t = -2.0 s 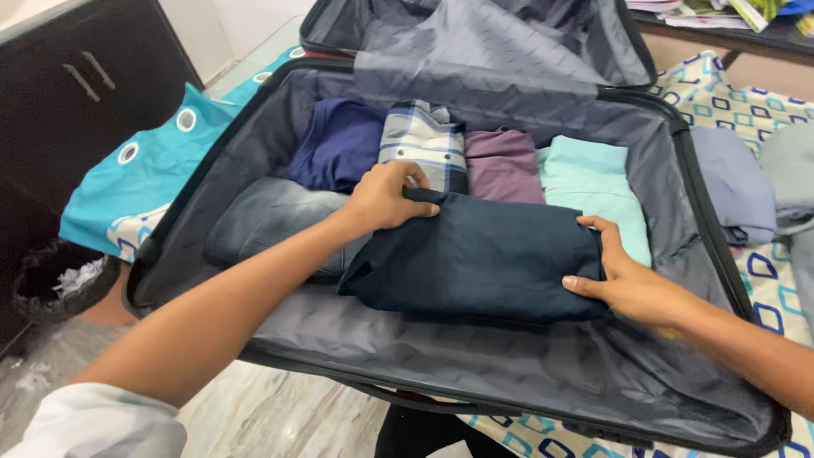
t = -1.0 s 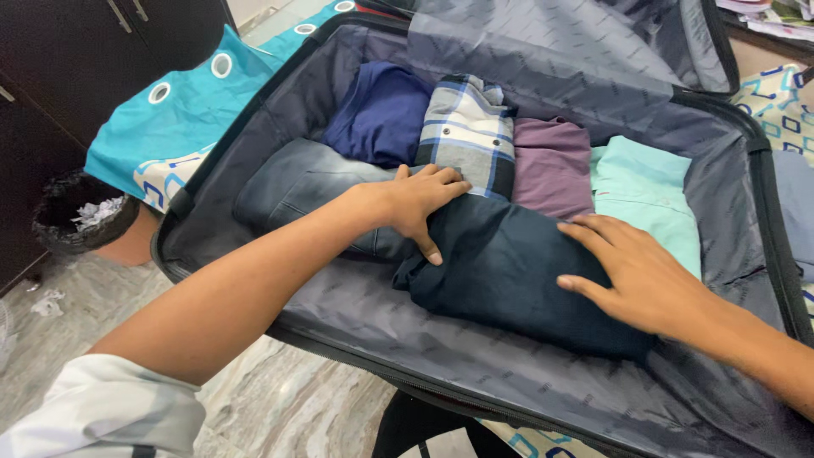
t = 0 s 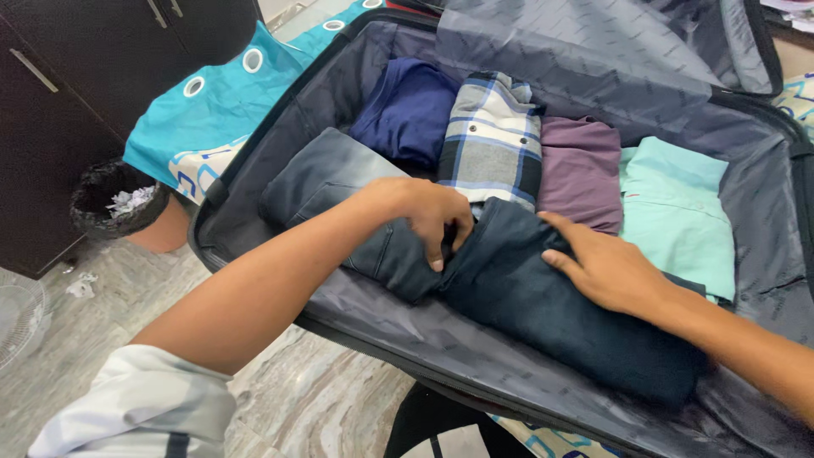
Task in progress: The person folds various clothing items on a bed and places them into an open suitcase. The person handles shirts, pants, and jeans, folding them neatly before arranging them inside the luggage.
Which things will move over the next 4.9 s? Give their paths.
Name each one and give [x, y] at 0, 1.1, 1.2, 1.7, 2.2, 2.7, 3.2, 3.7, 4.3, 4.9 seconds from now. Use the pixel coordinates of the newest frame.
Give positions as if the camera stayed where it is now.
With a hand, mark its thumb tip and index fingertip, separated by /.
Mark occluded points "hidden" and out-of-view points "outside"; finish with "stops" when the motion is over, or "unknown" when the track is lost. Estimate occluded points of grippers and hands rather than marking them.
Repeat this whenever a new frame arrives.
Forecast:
dark navy folded pants: [570, 303] [560, 319] [561, 320] [561, 320] [561, 320] [574, 329] [565, 346] [559, 355] [550, 348] [598, 366]
faded gray folded jeans: [356, 214] [372, 224] [381, 225] stops
royal blue folded shirt: [407, 111] [407, 111] [407, 111] [426, 121] [421, 117] stops
plaid folded shirt: [492, 140] [492, 140] [492, 140] [502, 158] [490, 154] [497, 150] stops
left hand: [434, 269]/[452, 249] [424, 235]/[447, 201] [444, 185]/[436, 161] [419, 144]/[371, 124] [413, 147]/[376, 114] [529, 285]/[523, 241] [538, 318]/[544, 263] [586, 340]/[585, 279] [583, 350]/[567, 286] [590, 338]/[581, 282]
right hand: [551, 253]/[547, 216] [531, 256]/[518, 238] [539, 230]/[532, 218] [511, 162]/[540, 135] [503, 157]/[525, 124] [633, 313]/[629, 275] [660, 353]/[657, 308] [763, 381]/[760, 338] [721, 397]/[695, 333] [757, 400]/[727, 341]

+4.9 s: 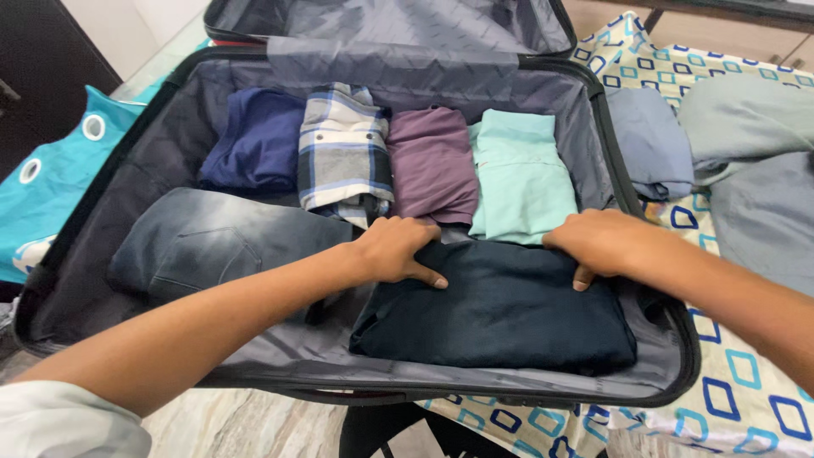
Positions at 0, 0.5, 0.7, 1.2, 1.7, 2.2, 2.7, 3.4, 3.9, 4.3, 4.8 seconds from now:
faded gray folded jeans: [226, 248] [226, 248] [226, 248] [226, 248] [226, 248] [226, 248] [226, 248] [226, 248] [226, 248] [200, 265] [229, 293]
royal blue folded shirt: [256, 141] [256, 141] [256, 141] [256, 141] [256, 141] [256, 141] [259, 141] [273, 139] [247, 139] stops
plaid folded shirt: [345, 153] [345, 153] [345, 153] [345, 153] [346, 145] [356, 151] [338, 174] [324, 153] stops
mauve folded shirt: [431, 165] [431, 165] [430, 155] [428, 158] [425, 162] [402, 167] stops
left hand: [441, 284]/[431, 240] [405, 223]/[424, 172] [404, 201]/[414, 164] [399, 221]/[403, 164] [346, 157]/[316, 137] [345, 191]/[319, 159] [255, 152]/[222, 141] [262, 166]/[246, 145] [256, 171]/[220, 150] [213, 240]/[197, 197] [207, 261]/[191, 231]
right hand: [576, 288]/[552, 249] [486, 207]/[481, 179] [455, 218]/[426, 161] [455, 200]/[422, 165] [419, 163]/[418, 150] [361, 157]/[362, 135] [303, 136]/[313, 115] [295, 150]/[300, 116] [268, 145]/[267, 123] [246, 254]/[258, 205] [253, 266]/[245, 237]

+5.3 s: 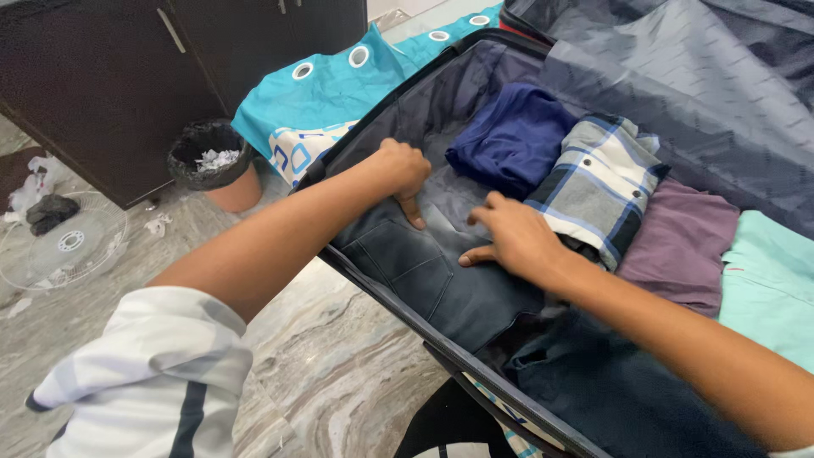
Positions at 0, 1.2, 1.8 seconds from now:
faded gray folded jeans: [432, 274] [456, 289] [456, 289]
plaid folded shirt: [600, 188] [600, 188] [593, 205]
left hand: [422, 230]/[413, 179] [465, 154]/[450, 129] [587, 177]/[544, 180]
right hand: [465, 257]/[474, 221] [495, 169]/[475, 142] [602, 187]/[622, 199]

